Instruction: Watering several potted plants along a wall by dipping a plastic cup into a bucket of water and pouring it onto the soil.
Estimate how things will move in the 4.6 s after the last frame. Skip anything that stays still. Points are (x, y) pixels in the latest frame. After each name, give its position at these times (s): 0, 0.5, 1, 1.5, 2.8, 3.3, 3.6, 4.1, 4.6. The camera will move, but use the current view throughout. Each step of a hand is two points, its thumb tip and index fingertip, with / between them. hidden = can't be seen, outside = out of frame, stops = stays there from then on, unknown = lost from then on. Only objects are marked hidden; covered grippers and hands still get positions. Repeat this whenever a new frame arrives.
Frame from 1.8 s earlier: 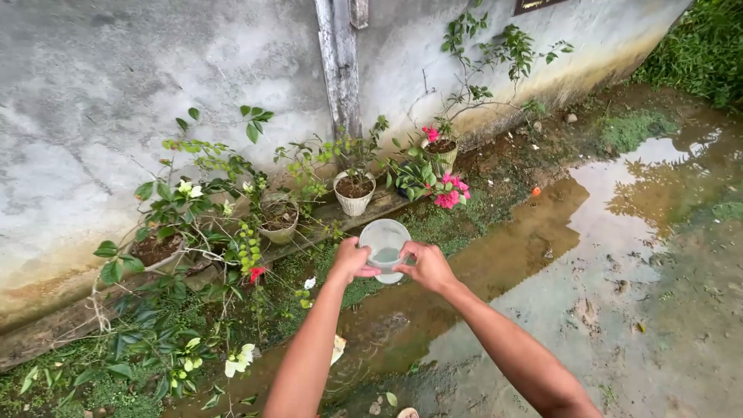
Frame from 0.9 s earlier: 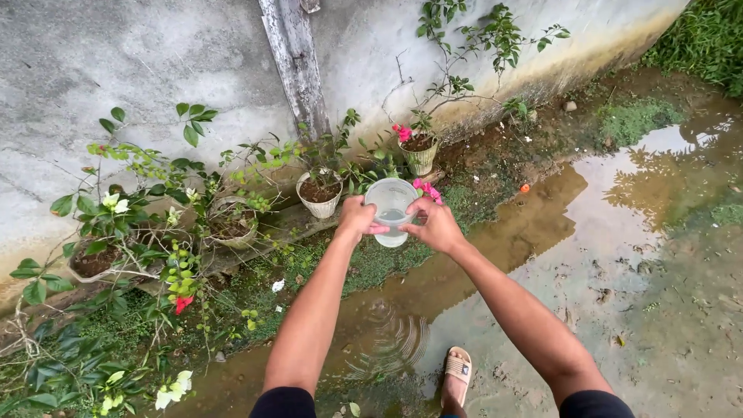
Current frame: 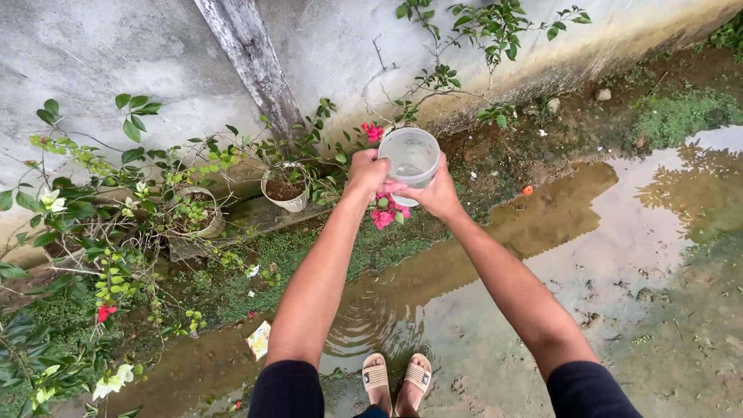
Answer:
clear plastic cup: (409, 161) (418, 149) (423, 133) (440, 101) (446, 25) (446, 24) (446, 30) (438, 32) (432, 35)
left hand: (389, 165)/(386, 157) (397, 148)/(396, 142) (406, 129)/(400, 125) (418, 100)/(415, 102) (406, 48)/(401, 44) (402, 62)/(401, 58) (402, 63)/(403, 60) (409, 54)/(411, 49) (412, 53)/(415, 61)
right hand: (388, 189)/(427, 142) (390, 176)/(434, 131) (399, 156)/(468, 99) (421, 118)/(467, 67) (433, 40)/(462, 4) (435, 36)/(465, 19) (435, 45)/(461, 32) (430, 50)/(448, 35) (424, 56)/(441, 42)

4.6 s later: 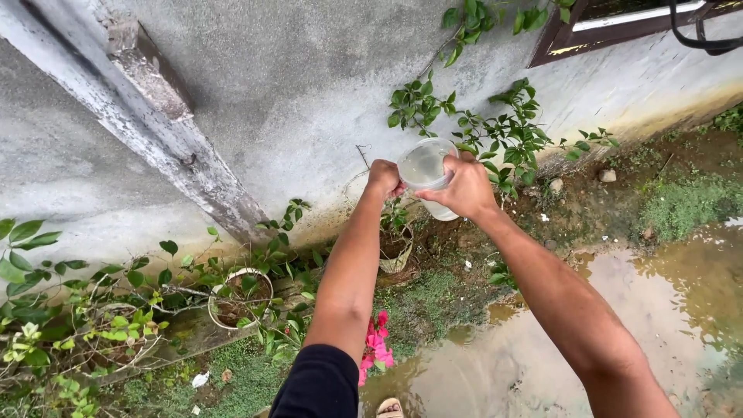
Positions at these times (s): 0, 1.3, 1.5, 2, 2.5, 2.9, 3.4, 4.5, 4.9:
clear plastic cup: (431, 173) (420, 164) (417, 164) (427, 166) (437, 165) stops
left hand: (402, 167)/(406, 175) (391, 173)/(396, 174) (391, 174)/(395, 174) (399, 170)/(403, 173) (409, 174)/(413, 176) (408, 173)/(413, 175) (410, 172)/(415, 174) (419, 176)/(423, 176) (418, 181)/(420, 180)
right hand: (419, 199)/(442, 181) (415, 195)/(436, 179) (415, 192)/(433, 176) (424, 193)/(443, 174) (434, 196)/(450, 177) (436, 193)/(453, 175) (431, 189)/(450, 172) (442, 197)/(457, 177) (437, 193)/(452, 172)

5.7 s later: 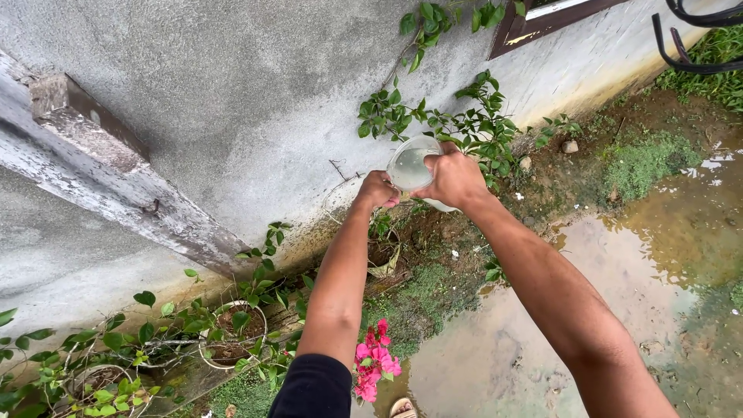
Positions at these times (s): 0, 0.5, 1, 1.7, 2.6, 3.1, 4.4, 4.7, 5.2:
clear plastic cup: (418, 170) (417, 168) (411, 166) (410, 166) (410, 182) (407, 222) (434, 223) (438, 219) (446, 191)
left hand: (399, 193)/(397, 185) (397, 191)/(398, 188) (392, 195)/(393, 192) (391, 193)/(391, 192) (385, 173)/(396, 192) (378, 210)/(404, 223) (401, 214)/(402, 214) (395, 210)/(403, 216) (393, 210)/(397, 200)
right hand: (419, 199)/(429, 173) (415, 196)/(427, 171) (409, 192)/(419, 169) (408, 194)/(418, 173) (408, 206)/(426, 188) (403, 254)/(440, 196) (407, 243)/(471, 208) (410, 238)/(463, 208) (425, 212)/(468, 177)

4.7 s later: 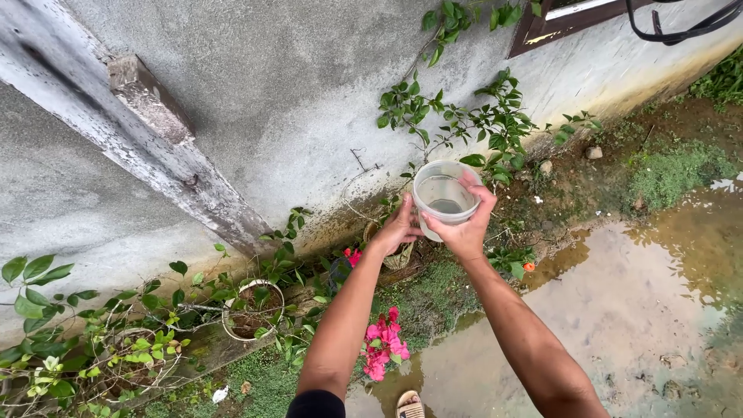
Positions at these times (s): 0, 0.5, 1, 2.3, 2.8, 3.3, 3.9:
clear plastic cup: (446, 197) (454, 172) (444, 160) (426, 155) (426, 156) (427, 155) (443, 160)
left hand: (407, 190)/(415, 201) (406, 194)/(410, 185) (409, 179)/(412, 173) (403, 172)/(403, 166) (406, 173)/(407, 167) (409, 174)/(411, 166) (392, 178)/(395, 175)
right hand: (418, 214)/(470, 187) (434, 191)/(476, 158) (427, 180)/(457, 143) (416, 177)/(438, 141) (416, 178)/(438, 142) (420, 177)/(439, 142) (425, 177)/(460, 145)

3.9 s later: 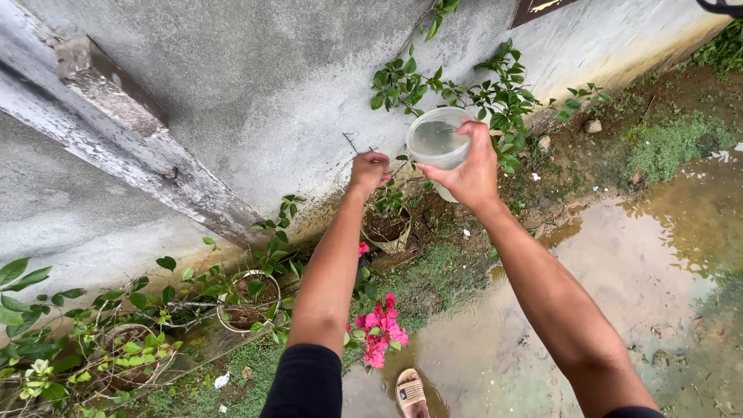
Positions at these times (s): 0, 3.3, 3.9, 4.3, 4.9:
clear plastic cup: (442, 145) (497, 327) (466, 237) (459, 196) (467, 196)
cream pot with tall leafy plant: (388, 230) (398, 238) (406, 244) stops
left hand: (387, 162)/(389, 158) (410, 272)/(405, 263) (432, 211)/(429, 214) (427, 181)/(432, 181) (420, 185)/(423, 183)
right hand: (423, 164)/(461, 128) (475, 352)/(519, 328) (455, 256)/(486, 232) (451, 218)/(476, 192) (455, 218)/(486, 189)

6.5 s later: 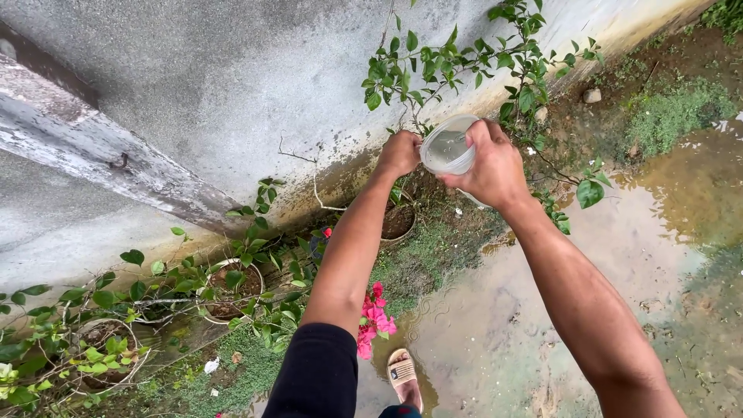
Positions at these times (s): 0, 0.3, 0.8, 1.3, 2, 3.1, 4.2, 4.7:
clear plastic cup: (453, 152) (453, 151) (452, 152) (449, 146) (442, 148) (442, 141) (470, 192) (482, 238)
left hand: (422, 153)/(425, 156) (422, 156)/(424, 156) (424, 157)/(427, 160) (418, 151)/(422, 154) (419, 153)/(420, 157) (413, 157)/(417, 155) (334, 213)/(327, 209) outside
right hand: (443, 180)/(468, 149) (445, 178)/(470, 146) (445, 179)/(468, 148) (442, 173)/(465, 140) (441, 177)/(461, 138) (442, 170)/(459, 133) (455, 222)/(502, 189) (474, 273)/(507, 228)

